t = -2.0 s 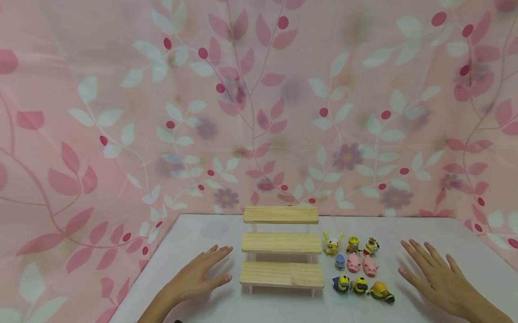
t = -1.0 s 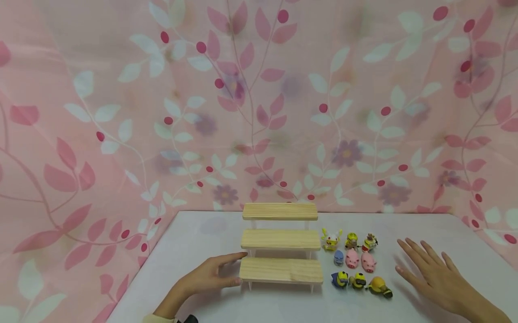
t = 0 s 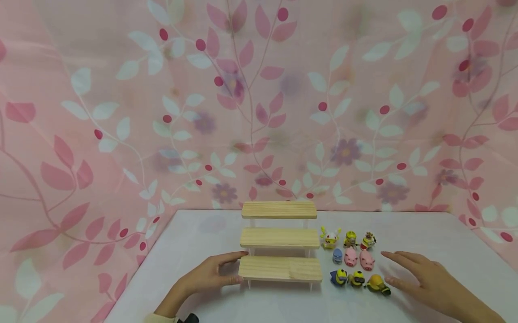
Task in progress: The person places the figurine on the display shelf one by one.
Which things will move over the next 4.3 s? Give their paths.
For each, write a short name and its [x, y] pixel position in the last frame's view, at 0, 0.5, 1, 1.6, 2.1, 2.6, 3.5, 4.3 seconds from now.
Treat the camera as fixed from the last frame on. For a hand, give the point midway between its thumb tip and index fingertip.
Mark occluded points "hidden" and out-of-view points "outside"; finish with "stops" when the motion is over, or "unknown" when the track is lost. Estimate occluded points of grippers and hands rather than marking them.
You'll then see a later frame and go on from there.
orange-yellow minion figurine: [376, 284] [376, 284] [376, 283] [381, 279] [366, 267] [340, 262] [293, 259] [264, 257]
right hand: [383, 271] [376, 285] [375, 289] [379, 284] [365, 272] [339, 266] [289, 263] [260, 262]

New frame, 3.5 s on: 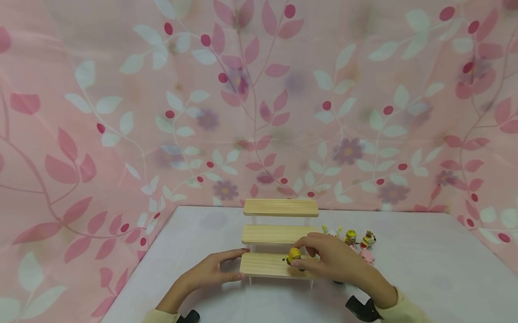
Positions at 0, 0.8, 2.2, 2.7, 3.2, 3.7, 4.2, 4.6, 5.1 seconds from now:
orange-yellow minion figurine: [295, 257] [266, 254] [256, 258] stops
right hand: [292, 261] [262, 259] [251, 262] [250, 263] [253, 262] [277, 264] [295, 265] [317, 268] [340, 272]

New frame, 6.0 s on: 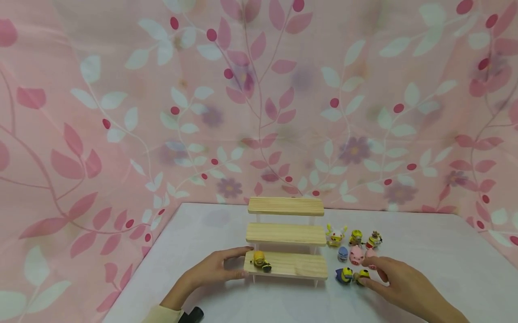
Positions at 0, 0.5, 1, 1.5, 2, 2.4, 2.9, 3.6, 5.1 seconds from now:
yellow minion figurine with black goggles: [363, 277] [363, 277] [365, 277] [367, 275] [360, 269] [348, 263] [324, 258] [298, 257] [283, 259]
right hand: [359, 278] [361, 282] [364, 284] [365, 280] [358, 275] [346, 269] [323, 263] [294, 261] [282, 259]

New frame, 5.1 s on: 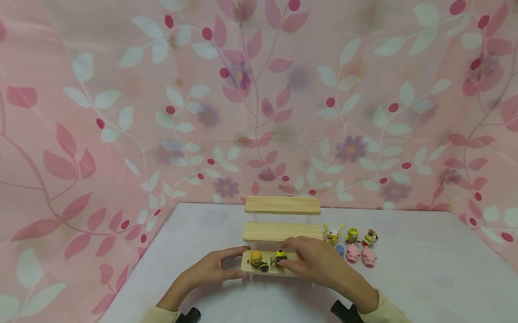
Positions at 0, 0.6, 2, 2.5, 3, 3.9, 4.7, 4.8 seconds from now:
minion figurine with blue cape: [340, 275] [340, 275] [340, 275] [342, 272] [344, 272] [345, 268] [329, 256] [326, 255]
right hand: [279, 259] [298, 260] [336, 273] [340, 279] [342, 280] [344, 274] [327, 260] [324, 259]

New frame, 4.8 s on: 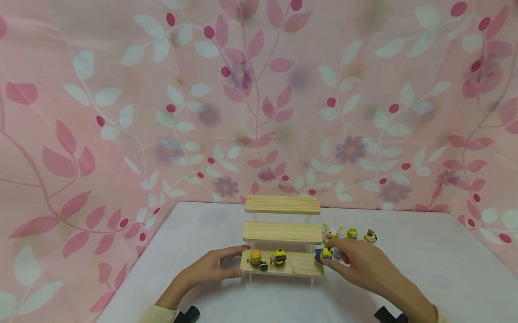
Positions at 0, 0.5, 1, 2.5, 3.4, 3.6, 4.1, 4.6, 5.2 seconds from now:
minion figurine with blue cape: [325, 255] [311, 255] [309, 258] stops
right hand: [323, 259] [309, 259] [304, 260] [345, 260] [361, 259] [362, 259] stops

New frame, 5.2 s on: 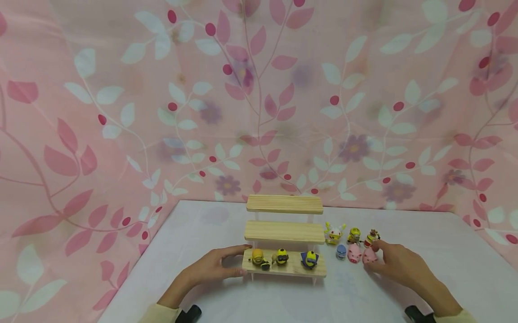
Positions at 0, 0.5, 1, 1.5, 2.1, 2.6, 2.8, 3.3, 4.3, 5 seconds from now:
pink pig figurine: [370, 256] [368, 251] [354, 242] [324, 234] [288, 231] [270, 230] [265, 230] [257, 228] stops
right hand: [368, 261] [368, 258] [351, 249] [323, 240] [287, 236] [269, 236] [264, 235] [256, 232] [264, 234] [287, 244]

